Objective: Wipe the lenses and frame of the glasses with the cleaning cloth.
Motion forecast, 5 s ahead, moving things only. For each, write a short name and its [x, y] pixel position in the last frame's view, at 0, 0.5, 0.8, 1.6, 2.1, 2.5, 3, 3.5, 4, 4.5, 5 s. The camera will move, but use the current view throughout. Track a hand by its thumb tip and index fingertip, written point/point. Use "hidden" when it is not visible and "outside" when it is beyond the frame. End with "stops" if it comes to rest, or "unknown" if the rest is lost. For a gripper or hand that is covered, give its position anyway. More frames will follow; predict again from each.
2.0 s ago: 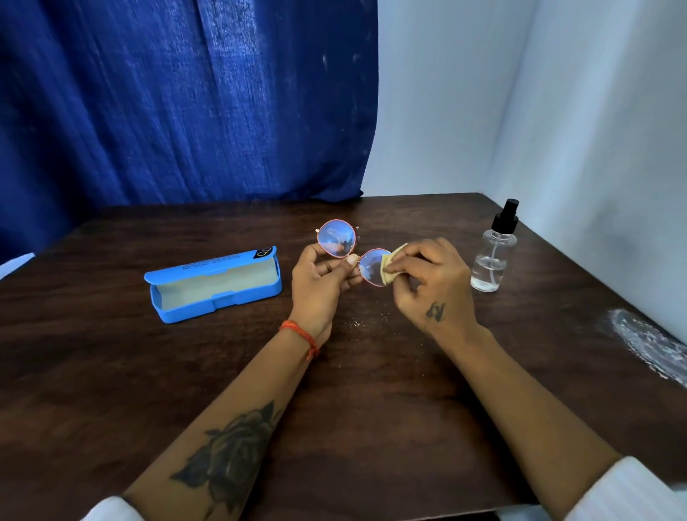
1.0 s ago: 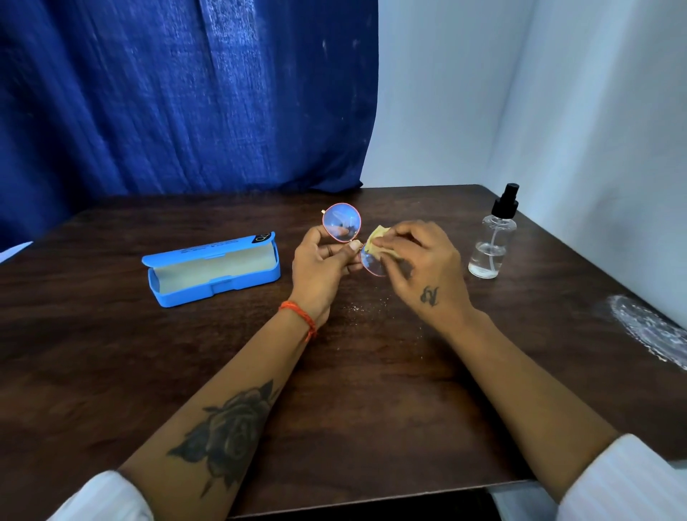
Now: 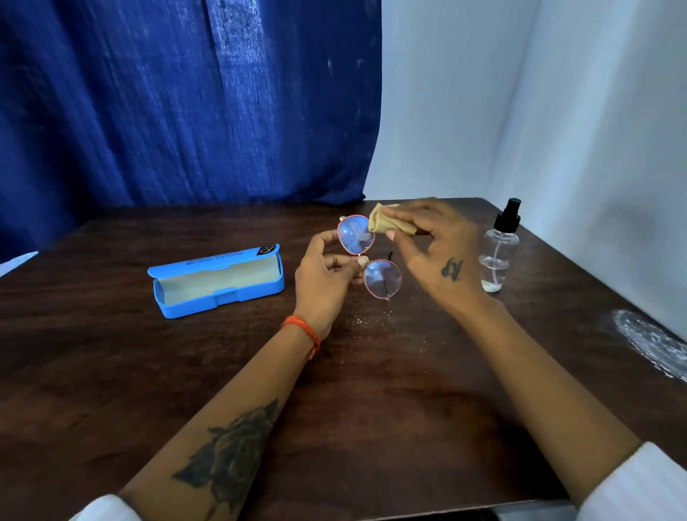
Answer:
round pink-rimmed glasses: [368, 257] [369, 275] [371, 274] [378, 274] [375, 271] [372, 275] [374, 276] [376, 271] [381, 272] [363, 248] [347, 238]
yellow cleaning cloth: [388, 221] [367, 258] [374, 240] [370, 231] [385, 246] [359, 257] [376, 228] [386, 250] [384, 228] [381, 247] [378, 276]
left hand: [365, 257]/[350, 234] [376, 274]/[362, 232] [377, 274]/[368, 232] [380, 273]/[371, 228] [376, 270]/[366, 226] [375, 274]/[368, 229] [378, 272]/[371, 228] [375, 272]/[368, 226] [380, 273]/[375, 223] [362, 255]/[348, 209] [346, 243]/[325, 199]
right hand: [395, 229]/[388, 206] [388, 267]/[366, 256] [395, 247]/[378, 231] [392, 245]/[373, 226] [404, 248]/[384, 247] [379, 261]/[358, 259] [391, 242]/[376, 225] [399, 257]/[383, 255] [397, 233]/[384, 226] [382, 254]/[375, 248] [383, 281]/[381, 269]

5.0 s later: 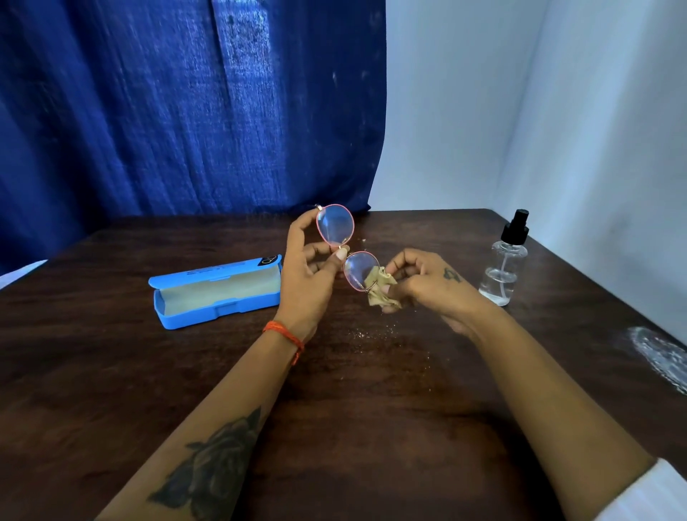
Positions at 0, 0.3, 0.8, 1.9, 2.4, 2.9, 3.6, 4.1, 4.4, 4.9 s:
round pink-rimmed glasses: [349, 249] [343, 244] [345, 244] [344, 246] [340, 238] [351, 221] [351, 209] [380, 204] [390, 207] [385, 213]
yellow cleaning cloth: [381, 288] [391, 272] [378, 288] [385, 271] [385, 285] [393, 296] [402, 293] [446, 197] [432, 204] [428, 232]
left hand: [348, 254]/[327, 210] [343, 248]/[320, 213] [341, 249]/[325, 210] [372, 267]/[335, 248] [367, 263]/[338, 236] [362, 257]/[343, 231] [338, 240]/[351, 239] [340, 234]/[357, 235] [347, 239]/[366, 241] [340, 238]/[357, 242]
right hand: [385, 293]/[384, 281] [392, 283]/[388, 263] [372, 304]/[361, 299] [376, 279]/[376, 272] [380, 292]/[377, 284] [391, 301]/[393, 297] [402, 299]/[404, 294] [451, 208]/[460, 178] [440, 200]/[438, 183] [430, 230]/[423, 227]

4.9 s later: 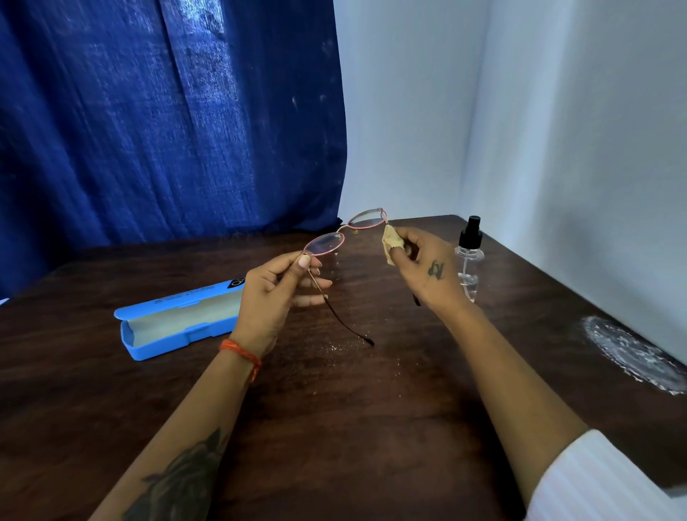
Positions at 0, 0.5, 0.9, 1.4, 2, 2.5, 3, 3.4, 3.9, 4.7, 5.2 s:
round pink-rimmed glasses: [345, 229] [311, 219] [278, 210] [289, 229] [311, 228] [326, 265] [345, 284] [346, 297] [354, 302] [359, 300] [358, 306]
yellow cleaning cloth: [392, 243] [393, 269] [412, 252] [340, 362] stops
left hand: [304, 256]/[320, 259] [277, 246]/[293, 248] [261, 247]/[275, 245] [279, 259]/[292, 256] [314, 266]/[328, 259] [283, 260]/[348, 288] [302, 269]/[316, 268] [305, 269]/[308, 249] [320, 296]/[330, 281] [330, 304]/[341, 290] [326, 329]/[341, 314]
right hand: [391, 241]/[385, 239] [390, 265]/[386, 263] [407, 251]/[415, 241] [333, 371]/[320, 355] [341, 270]/[333, 272] [379, 225]/[371, 225] [392, 235]/[396, 226] [358, 277]/[351, 269] [389, 251]/[369, 279] [382, 289]/[365, 289] [388, 319]/[381, 313]

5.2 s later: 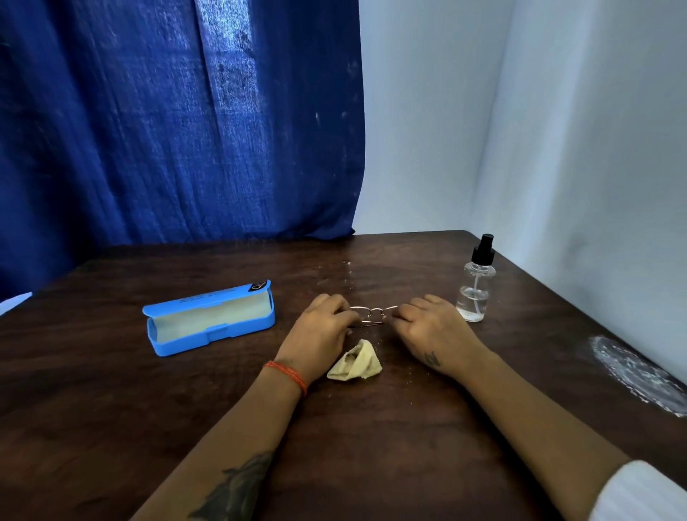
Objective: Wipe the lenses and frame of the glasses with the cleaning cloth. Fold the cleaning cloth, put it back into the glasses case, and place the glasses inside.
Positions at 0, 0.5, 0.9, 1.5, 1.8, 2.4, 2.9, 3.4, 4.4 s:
yellow cleaning cloth: [356, 363] [356, 363] [348, 358] [342, 400] [341, 410] [343, 405] [339, 351] [342, 395] [263, 336]
left hand: [340, 336]/[355, 322] [353, 328]/[355, 321] [324, 355]/[325, 354] [274, 411]/[304, 375] [301, 400]/[293, 404] [279, 405]/[294, 398] [272, 339]/[286, 330] [283, 389]/[286, 389] [207, 353]/[200, 340]
right hand: [400, 329]/[393, 323] [376, 321]/[376, 320] [366, 348]/[367, 348] [396, 400]/[361, 356] [369, 400]/[370, 386] [380, 399]/[370, 388] [387, 336]/[383, 331] [384, 388]/[384, 389] [308, 329]/[307, 317]

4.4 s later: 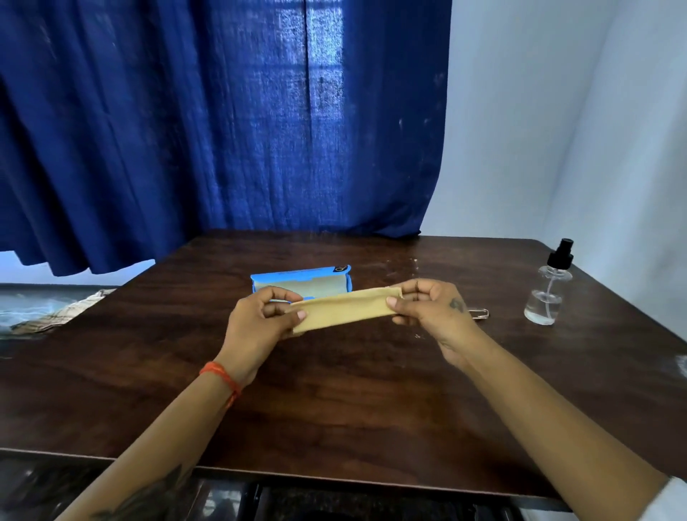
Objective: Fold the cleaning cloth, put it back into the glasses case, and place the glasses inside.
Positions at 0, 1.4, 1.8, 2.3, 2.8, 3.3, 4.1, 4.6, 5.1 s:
round pink-rimmed glasses: [478, 315] [478, 315] [478, 315] [478, 315] [478, 315] [439, 311] [325, 282] [316, 284] hidden
yellow cleaning cloth: [346, 308] [298, 296] [301, 294] [296, 294] [315, 294] [315, 294] [315, 294] [315, 294] hidden
blue glasses case: [303, 286] [301, 288] [301, 286] [308, 286] [319, 289] [320, 287] [315, 286] [317, 286] [312, 290]
left hand: [305, 313]/[301, 301] [280, 286]/[271, 269] [276, 269]/[278, 268] [280, 265]/[273, 263] [294, 278]/[297, 264] [295, 275]/[301, 265] [291, 269]/[298, 264] [296, 271]/[301, 265] [306, 292]/[308, 277]
right hand: [388, 304]/[387, 295] [316, 293]/[318, 288] [279, 324]/[279, 293] [301, 317]/[303, 280] [464, 339]/[453, 318] [442, 319]/[446, 309] [345, 292]/[344, 297] [333, 294]/[329, 291] [325, 277]/[321, 256]

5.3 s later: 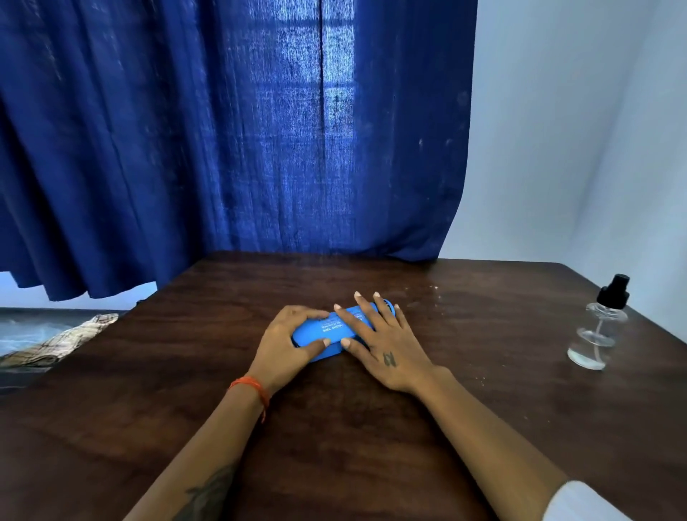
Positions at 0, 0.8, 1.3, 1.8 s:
blue glasses case: [338, 330] [339, 332] [388, 340] [481, 344]
left hand: [329, 343]/[331, 316] [324, 343]/[309, 294] [360, 335]/[335, 312] [448, 339]/[420, 310]
right hand: [343, 338]/[337, 302] [363, 310]/[361, 288] [419, 328]/[433, 309] [516, 346]/[527, 326]

